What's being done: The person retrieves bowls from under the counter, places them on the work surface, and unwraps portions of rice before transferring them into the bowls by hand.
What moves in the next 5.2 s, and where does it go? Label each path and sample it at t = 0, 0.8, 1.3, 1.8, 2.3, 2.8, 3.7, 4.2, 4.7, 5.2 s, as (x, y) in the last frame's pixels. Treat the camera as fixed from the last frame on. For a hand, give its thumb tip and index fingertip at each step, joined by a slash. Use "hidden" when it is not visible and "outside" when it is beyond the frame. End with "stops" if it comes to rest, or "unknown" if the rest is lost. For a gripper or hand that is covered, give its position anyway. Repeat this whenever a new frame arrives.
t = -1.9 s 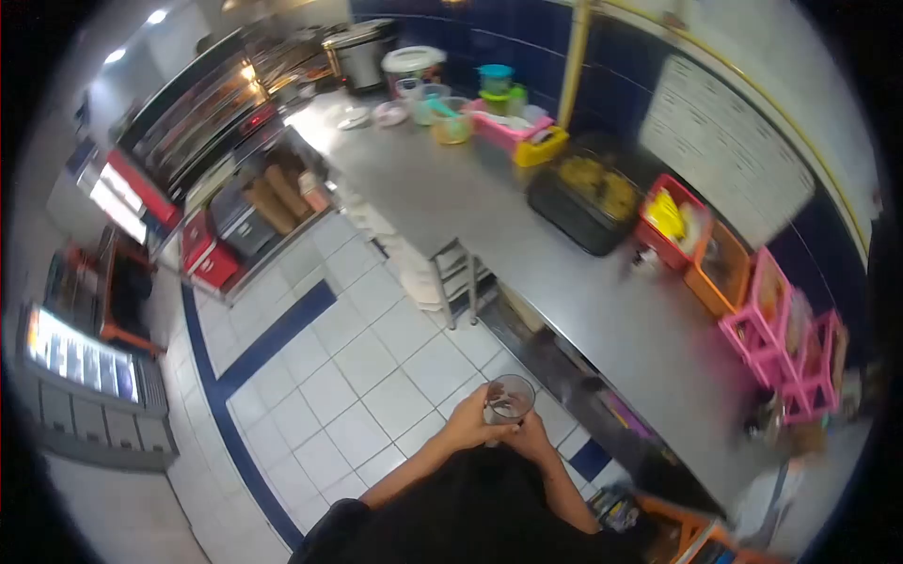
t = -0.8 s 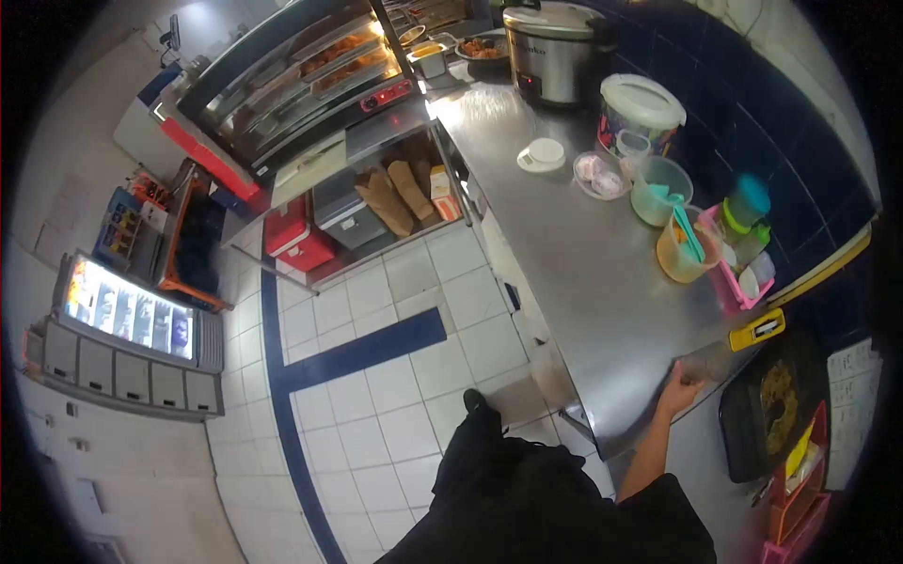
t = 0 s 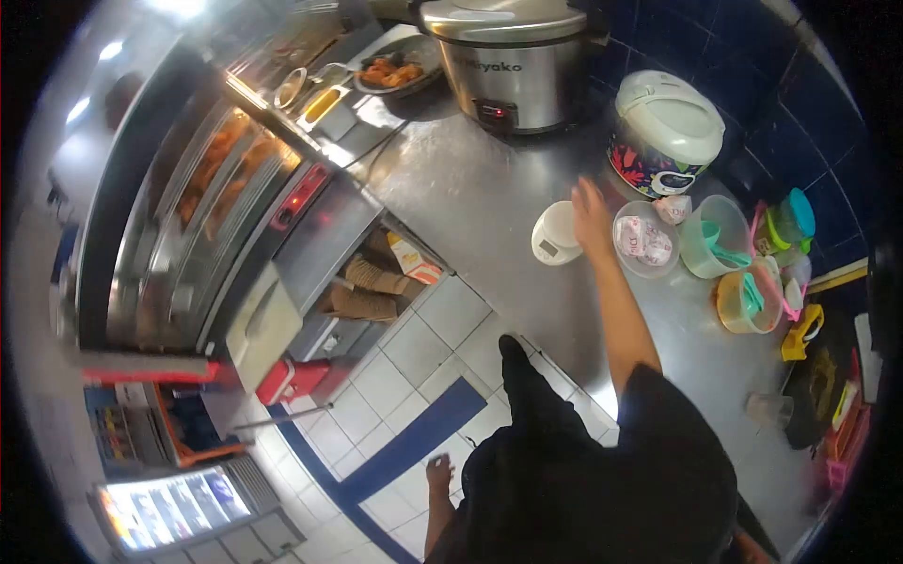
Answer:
white kitchen scale: (559, 233) (559, 233) (559, 233) (559, 233) (559, 233) (559, 233) (559, 233) (559, 233) (562, 238) (586, 350)
left hand: (446, 453)/(445, 455) (393, 398)/(394, 402) (383, 263)/(382, 264) (465, 124)/(455, 112) (455, 150)/(464, 143) (432, 102)/(414, 98) (425, 116)/(404, 110) (466, 139)/(465, 120) (542, 181)/(545, 153) (611, 140)/(615, 129)
right hand: (576, 192)/(583, 180) (563, 138)/(572, 127) (494, 181)/(510, 159) (476, 179)/(479, 170) (474, 201)/(480, 195) (457, 220)/(474, 205) (468, 257)/(488, 240) (527, 268)/(556, 266) (537, 225)/(586, 214) (573, 317)/(622, 337)

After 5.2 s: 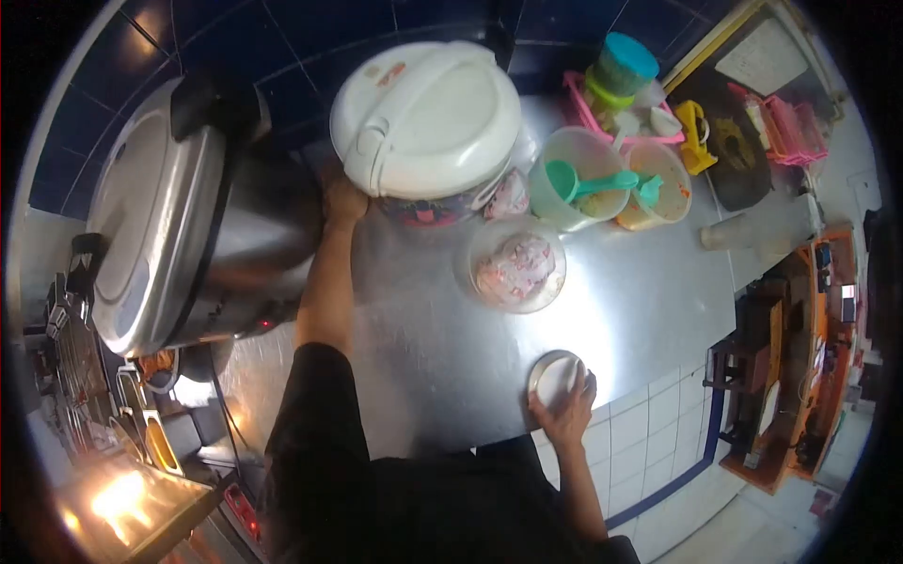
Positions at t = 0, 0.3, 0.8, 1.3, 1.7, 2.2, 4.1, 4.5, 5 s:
white kitchen scale: (557, 384) (593, 362) stops
left hand: (372, 184)/(364, 167) (424, 260)/(411, 230) (360, 300)/(332, 276) (432, 379)/(414, 337) (376, 340)/(342, 312) (385, 434)/(352, 402) (562, 441)/(557, 423) (392, 475)/(416, 445) (249, 515)/(260, 492)
right hand: (531, 399)/(583, 366) (577, 367)/(625, 345) (542, 299)/(544, 286) (543, 298)/(548, 284) (527, 414)/(518, 401) (500, 435)/(491, 434) (543, 401)/(527, 409) (512, 445)/(512, 443) (132, 339)/(143, 326)

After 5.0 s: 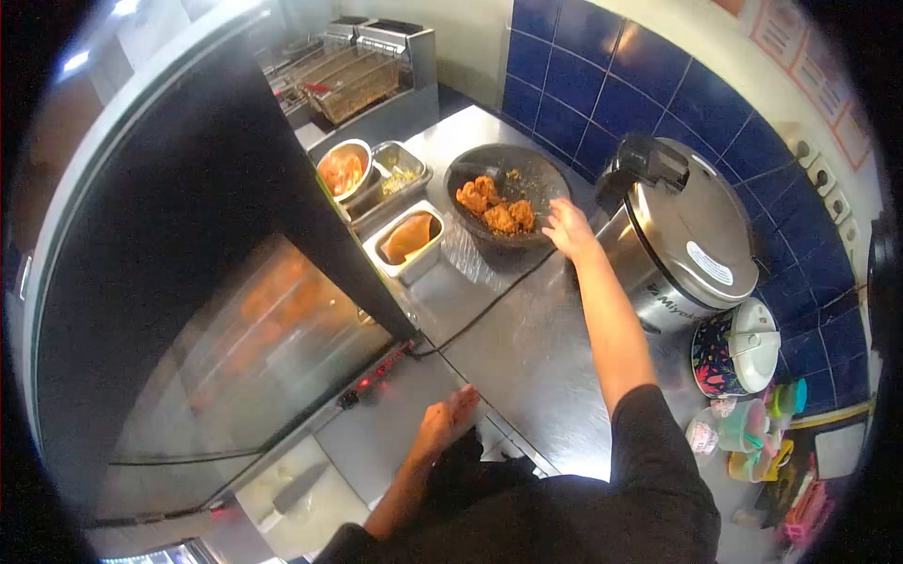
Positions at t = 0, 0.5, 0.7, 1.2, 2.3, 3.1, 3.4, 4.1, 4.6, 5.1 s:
clear bowl of wrapped rice portions: (703, 436) (703, 436) (703, 436) (702, 439) (647, 410) (647, 410) (647, 410) hidden hidden hidden
rice portion in red-printed wrapper: (722, 407) (722, 407) (722, 407) (722, 407) (715, 420) (635, 522) hidden hidden hidden hidden
stacks of brown cardboard boxes: (424, 447) (424, 447) (424, 447) (424, 447) (424, 447) hidden hidden hidden (396, 434) (398, 435)
left hand: (453, 394)/(472, 389) (540, 387)/(531, 364) (607, 487)/(608, 481) (655, 431)/(650, 423) (539, 503)/(532, 496) (399, 540)/(398, 532) outside/(390, 561) (368, 468)/(363, 464) (359, 457)/(357, 451) (356, 457)/(363, 445)
right hand: (559, 199)/(553, 201) (592, 427)/(599, 414) (642, 529)/(646, 522) (702, 468)/(705, 462) (706, 425)/(716, 410) (570, 500)/(575, 492) (451, 509)/(450, 496) (404, 411)/(400, 412) (414, 402)/(407, 401) (414, 403)/(405, 405)

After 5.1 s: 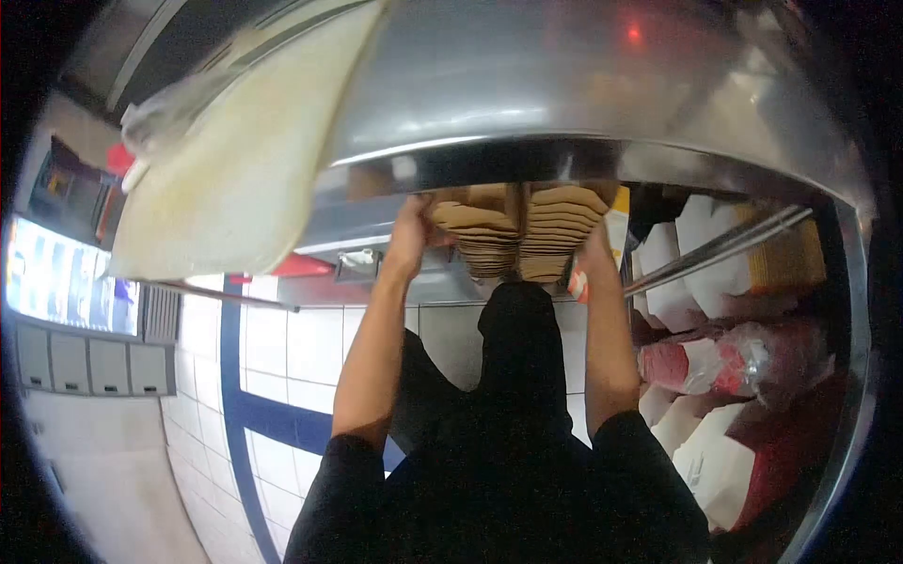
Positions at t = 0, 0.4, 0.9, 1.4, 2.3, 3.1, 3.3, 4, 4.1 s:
stacks of brown cardboard boxes: (516, 231) (513, 229) (507, 222) (545, 241) (496, 232) stops
plastic sleeve of paper bowls: hidden hidden hidden hidden (420, 208) (456, 139) (451, 160) (439, 176) (439, 178)
left hand: (416, 190)/(445, 193) (430, 216)/(439, 210) (447, 218)/(480, 226) (475, 214)/(503, 222) (397, 131)/(392, 123) (397, 234)/(367, 201) (385, 232)/(355, 201) (351, 257)/(324, 229) (350, 257)/(325, 229)
right hand: (589, 198)/(567, 195) (589, 206)/(568, 205) (588, 216)/(569, 211) (612, 227)/(598, 222) (391, 145)/(395, 136) (416, 139)/(425, 134) (425, 153)/(433, 146) (422, 166)/(432, 159) (423, 161)/(433, 154)

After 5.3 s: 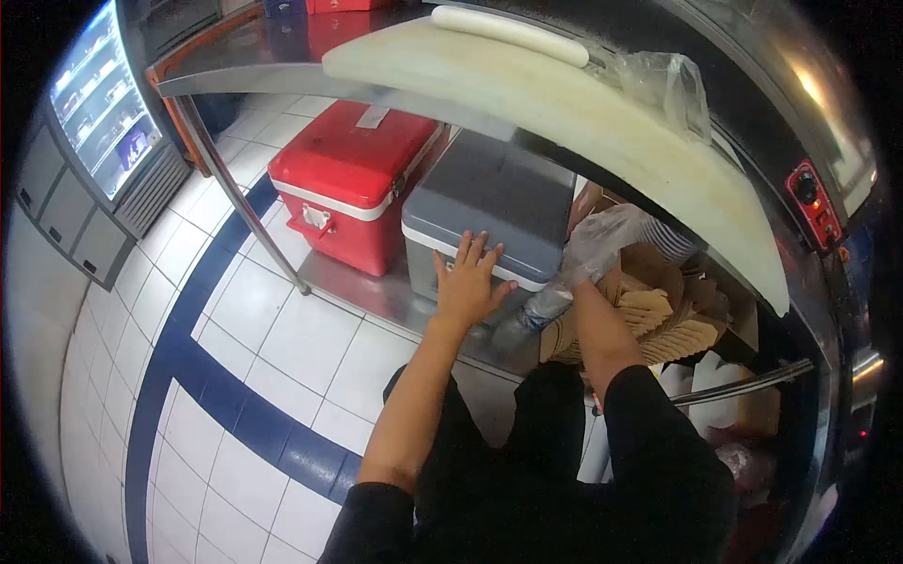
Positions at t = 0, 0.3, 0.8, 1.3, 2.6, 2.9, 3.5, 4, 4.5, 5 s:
grey cooler with hinged lid: (487, 214) (487, 214) (487, 214) (487, 214) (487, 214) (487, 214) (467, 234) (501, 262) (483, 271) hidden
blue and white paper bowl: hidden hidden hidden hidden (619, 236) (636, 251) (572, 437) (568, 459) (556, 448) (567, 459)
blue and white paper bowl: hidden hidden hidden hidden (620, 228) (640, 244) (583, 424) (580, 445) (564, 434) (576, 447)
left hand: (514, 285)/(498, 246) (513, 286)/(497, 246) (513, 288)/(498, 247) (514, 288)/(497, 246) (511, 286)/(498, 246) (523, 284)/(500, 245) (556, 237)/(554, 215) (532, 155)/(528, 129) (468, 172)/(454, 151) (479, 206)/(461, 199)
right hand: (568, 257)/(574, 253) (566, 260)/(571, 256) (575, 254)/(580, 249) (581, 238)/(586, 232) (630, 236)/(635, 220) (637, 224)/(653, 206) (602, 435)/(619, 439) (615, 420)/(611, 443) (605, 398)/(575, 414) (606, 431)/(587, 430)

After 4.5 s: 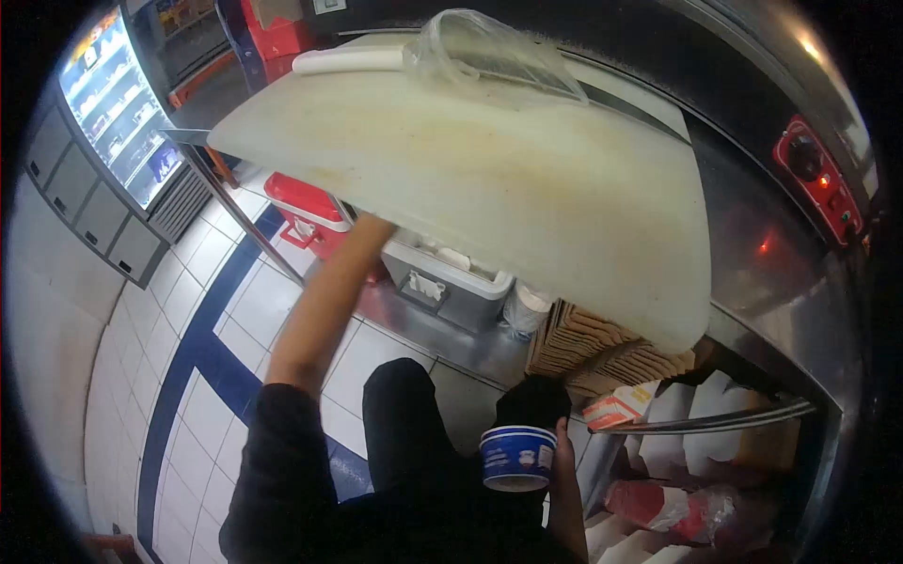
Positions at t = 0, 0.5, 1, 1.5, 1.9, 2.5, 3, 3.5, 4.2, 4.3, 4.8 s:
blue and white paper bowl: (516, 464) (539, 477) (552, 478) (575, 490) hidden hidden hidden hidden hidden hidden hidden
blue and white paper bowl: (518, 451) (544, 466) (559, 468) (585, 515) hidden hidden hidden hidden hidden hidden hidden
rice portion in white wrapper: hidden hidden hidden (428, 387) (660, 557) hidden hidden hidden hidden hidden hidden
left hand: (425, 183)/(414, 164) (453, 215)/(437, 208) (421, 204)/(413, 209) (400, 327)/(445, 351) (674, 173)/(730, 417) unknown
right hand: (566, 418)/(532, 431) (577, 453)/(560, 450) (607, 457)/(573, 453) (671, 493)/(610, 484) unknown

